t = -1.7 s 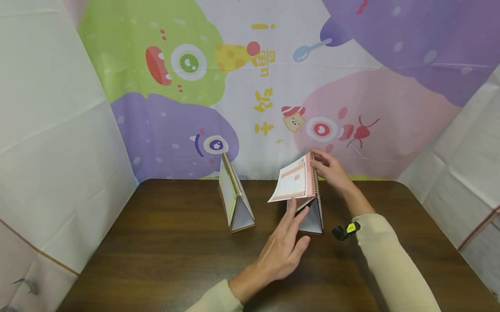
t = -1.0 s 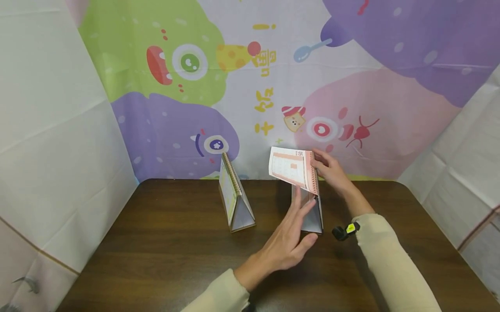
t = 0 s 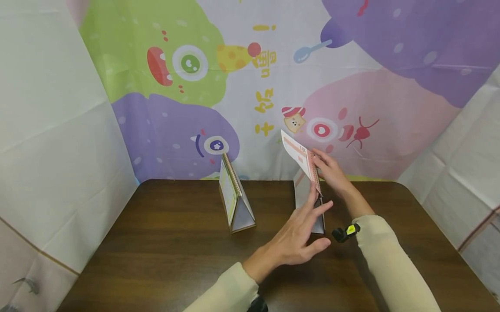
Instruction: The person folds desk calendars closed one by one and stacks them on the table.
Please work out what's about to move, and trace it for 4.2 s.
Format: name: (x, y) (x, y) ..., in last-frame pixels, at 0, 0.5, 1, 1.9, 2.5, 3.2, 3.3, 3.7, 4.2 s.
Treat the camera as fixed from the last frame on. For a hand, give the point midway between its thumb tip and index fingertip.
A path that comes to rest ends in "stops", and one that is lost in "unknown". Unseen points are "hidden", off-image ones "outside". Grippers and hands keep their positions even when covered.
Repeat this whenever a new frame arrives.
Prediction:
right hand: (307, 153) (311, 149) (316, 141) (328, 123) (344, 137) (339, 159) (339, 159) (332, 164) (327, 164)

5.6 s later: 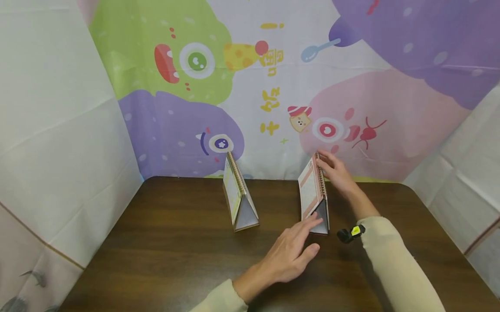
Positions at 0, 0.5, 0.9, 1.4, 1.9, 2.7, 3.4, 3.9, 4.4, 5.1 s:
left hand: (314, 228) (315, 224) (315, 223) (314, 225) (314, 225) (303, 213) (304, 199) (310, 195) (317, 194) (322, 201)

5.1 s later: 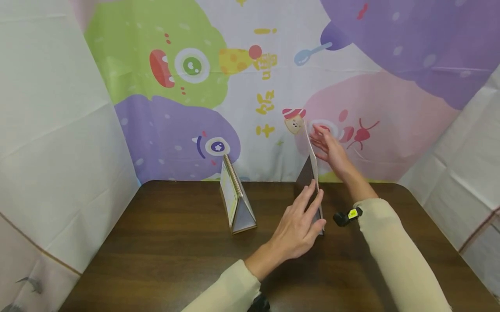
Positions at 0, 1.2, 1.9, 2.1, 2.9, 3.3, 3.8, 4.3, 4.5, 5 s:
left hand: (318, 202) (317, 206) (315, 207) (316, 206) (310, 205) (306, 209) (303, 214) stops
right hand: (312, 129) (319, 125) (333, 128) (337, 132) (344, 145) (345, 151) (343, 156) (338, 162) (335, 165) (332, 170)

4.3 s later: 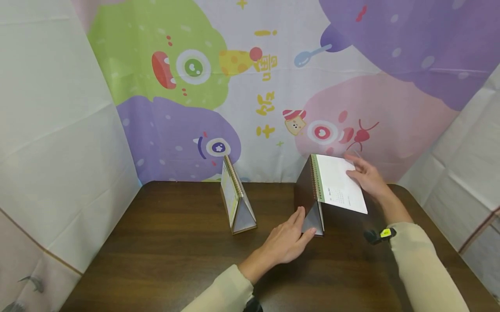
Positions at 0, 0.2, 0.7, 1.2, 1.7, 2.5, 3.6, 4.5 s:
right hand: (338, 162) (335, 166) (332, 171) (328, 174) (323, 178) (318, 180) (312, 183) (318, 174)

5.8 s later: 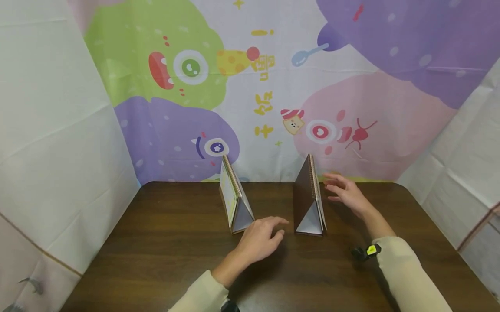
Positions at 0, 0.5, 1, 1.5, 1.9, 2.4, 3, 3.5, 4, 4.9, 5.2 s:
left hand: (281, 223) (276, 220) (269, 217) (279, 208) (297, 208) (306, 213) (302, 212) (294, 213) (291, 214) (293, 210) (290, 207)
right hand: (319, 179) (319, 177) (320, 175) (312, 179) (311, 173) (311, 169) (310, 171) (312, 170) (314, 169) (315, 168) (319, 169)

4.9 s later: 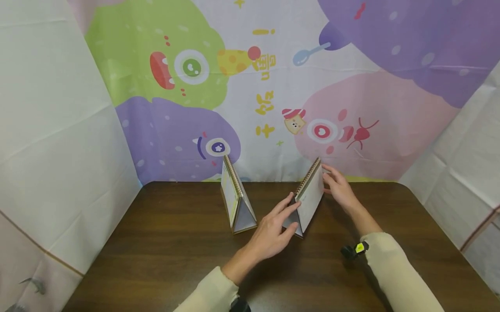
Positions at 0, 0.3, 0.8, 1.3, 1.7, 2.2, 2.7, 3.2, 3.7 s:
left hand: (295, 209) (292, 207) (288, 202) (287, 204) (287, 205) (284, 200) (280, 195) (275, 192) (274, 195)
right hand: (317, 168) (320, 169) (325, 172) (328, 169) (327, 169) (329, 174) (333, 178) (334, 173) (332, 177)

